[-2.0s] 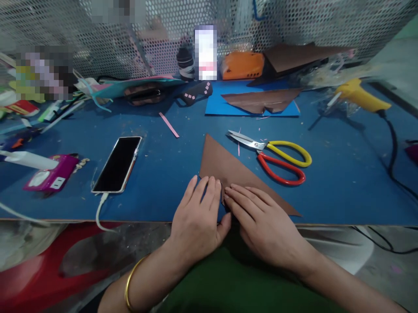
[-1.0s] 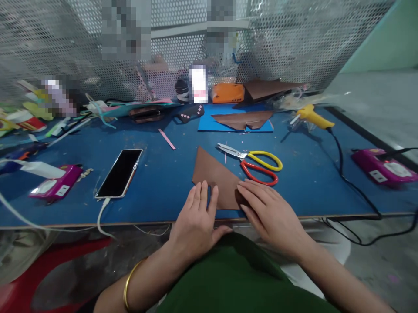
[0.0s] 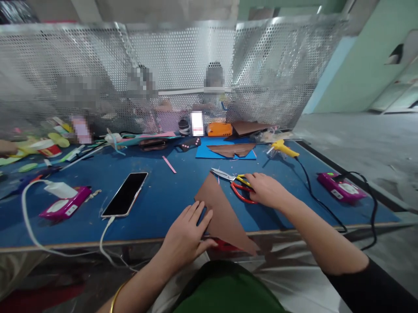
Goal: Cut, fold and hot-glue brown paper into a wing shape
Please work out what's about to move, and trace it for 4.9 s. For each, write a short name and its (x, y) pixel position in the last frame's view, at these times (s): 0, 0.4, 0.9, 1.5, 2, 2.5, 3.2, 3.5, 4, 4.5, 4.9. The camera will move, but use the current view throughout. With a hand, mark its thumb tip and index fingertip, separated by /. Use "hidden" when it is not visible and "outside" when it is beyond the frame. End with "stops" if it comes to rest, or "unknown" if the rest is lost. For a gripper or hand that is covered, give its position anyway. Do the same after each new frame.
brown folded paper triangle: (219, 212) (218, 221) (204, 217) (214, 200) (216, 202) (213, 203) (214, 202) stops
scissors with red and yellow handles: (238, 182) (270, 182) stops
left hand: (214, 241)/(212, 212) (197, 234)/(207, 213) (194, 208)/(210, 200) (204, 213)/(202, 192) (218, 214)/(212, 192) (223, 218)/(211, 190) (223, 216)/(214, 189) (221, 211)/(218, 189) (220, 212)/(217, 190) (213, 198)/(214, 189) (214, 187)/(214, 190)
right hand: (254, 189)/(246, 182) (281, 192)/(280, 183) (237, 192)/(223, 190) (237, 205)/(232, 193) (237, 212)/(228, 193) (223, 203)/(218, 187) (223, 204)/(218, 188) (226, 205)/(219, 190) (225, 199)/(217, 186) (224, 185)/(218, 184) (220, 188)/(218, 185)

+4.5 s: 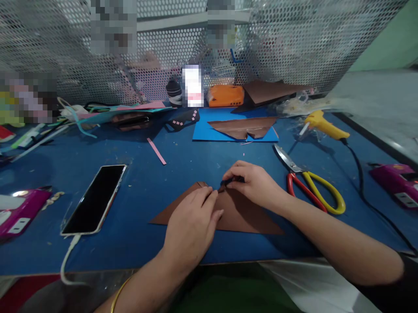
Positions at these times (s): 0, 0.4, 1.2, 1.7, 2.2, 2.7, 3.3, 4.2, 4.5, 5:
brown folded paper triangle: (221, 211) (223, 210) (225, 211) (224, 210) (222, 212) (219, 213) (219, 218) (206, 191) (216, 177) (213, 179)
left hand: (218, 207)/(219, 191) (218, 187)/(218, 191) (218, 190)/(220, 191) (219, 195)/(220, 194) (218, 226)/(213, 204) (190, 205)/(178, 201) (206, 194)/(200, 191) (246, 160)/(259, 163) (226, 186)/(223, 182) (226, 197)/(226, 200)
right hand: (232, 182)/(224, 182) (227, 186)/(224, 184) (227, 180)/(225, 185) (232, 186)/(225, 190) (244, 205)/(231, 191) (266, 244)/(265, 219) (266, 240)/(267, 215) (273, 229)/(266, 226) (294, 209)/(290, 203) (247, 190)/(241, 185)

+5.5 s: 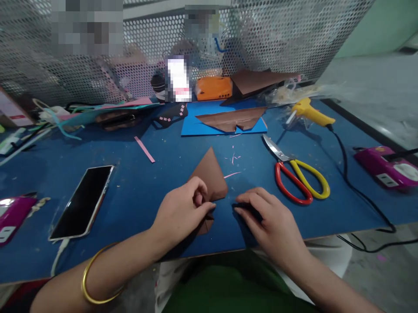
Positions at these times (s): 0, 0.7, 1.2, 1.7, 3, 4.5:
left hand: (211, 203)/(207, 202) (211, 201)/(213, 201) (211, 200)/(210, 194) (210, 203)/(217, 200) (206, 210)/(222, 198) (209, 216)/(216, 209)
right hand: (241, 205)/(236, 204) (225, 195)/(223, 200) (235, 207)/(223, 194) (235, 215)/(226, 188) (244, 222)/(231, 203) (221, 221)/(215, 199)

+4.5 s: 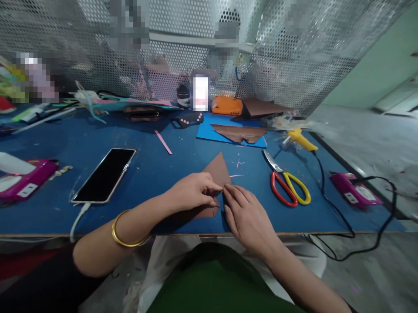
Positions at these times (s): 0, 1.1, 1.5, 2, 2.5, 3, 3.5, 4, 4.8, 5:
left hand: (216, 203)/(222, 199) (222, 231)/(222, 197) (221, 233)/(223, 196) (203, 215)/(221, 195) (205, 214)/(222, 196) (206, 216)/(222, 197) (207, 216)/(223, 197) (209, 221)/(223, 197) (215, 216)/(217, 201) (195, 191)/(197, 177)
right hand: (226, 207)/(222, 190) (226, 207)/(227, 189) (232, 205)/(228, 189) (224, 219)/(216, 203) (224, 222)/(216, 206) (221, 233)/(216, 207) (221, 233)/(214, 208) (230, 211)/(223, 189) (229, 214)/(219, 192) (227, 213)/(218, 193)

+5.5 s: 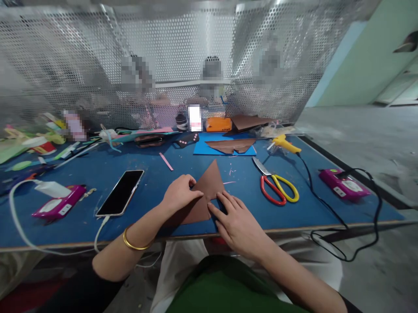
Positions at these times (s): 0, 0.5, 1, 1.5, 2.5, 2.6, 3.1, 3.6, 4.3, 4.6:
brown folded paper triangle: (201, 197) (199, 196) (198, 195) (204, 199) (218, 201) (218, 201) (211, 198) (208, 198) (213, 199) (215, 209)
left hand: (201, 192)/(195, 186) (199, 184)/(197, 182) (197, 197)/(202, 187) (203, 200)/(202, 194) (222, 192)/(222, 191) (223, 193)/(221, 189) (219, 190)/(215, 187) (215, 191)/(212, 189) (195, 188)/(192, 178) (185, 212)/(185, 192)
right hand: (217, 221)/(209, 204) (222, 221)/(220, 195) (230, 227)/(213, 213) (238, 219)/(228, 215) (232, 195)/(233, 203) (231, 195)/(232, 201) (224, 191)/(226, 198) (225, 194)/(222, 196) (232, 186)/(226, 186) (225, 189)/(219, 190)

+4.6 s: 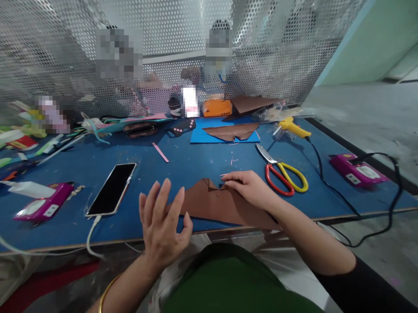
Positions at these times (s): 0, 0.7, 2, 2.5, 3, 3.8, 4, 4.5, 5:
brown folded paper triangle: (216, 203) (218, 201) (215, 192) stops
left hand: (182, 210)/(179, 192) (213, 216)/(221, 207) (213, 207)/(217, 203) (212, 201)/(215, 204) (212, 198)/(211, 206) (211, 196)/(208, 206) (212, 196)/(208, 206) (214, 212)/(221, 202) (226, 216)/(222, 201)
right hand: (225, 181)/(219, 182) (250, 220)/(239, 212) (229, 198)/(225, 203) (225, 197)/(223, 205) (225, 196)/(228, 205) (226, 197)/(228, 203) (228, 198)/(230, 202) (227, 198)/(228, 201) (234, 196)/(232, 202)

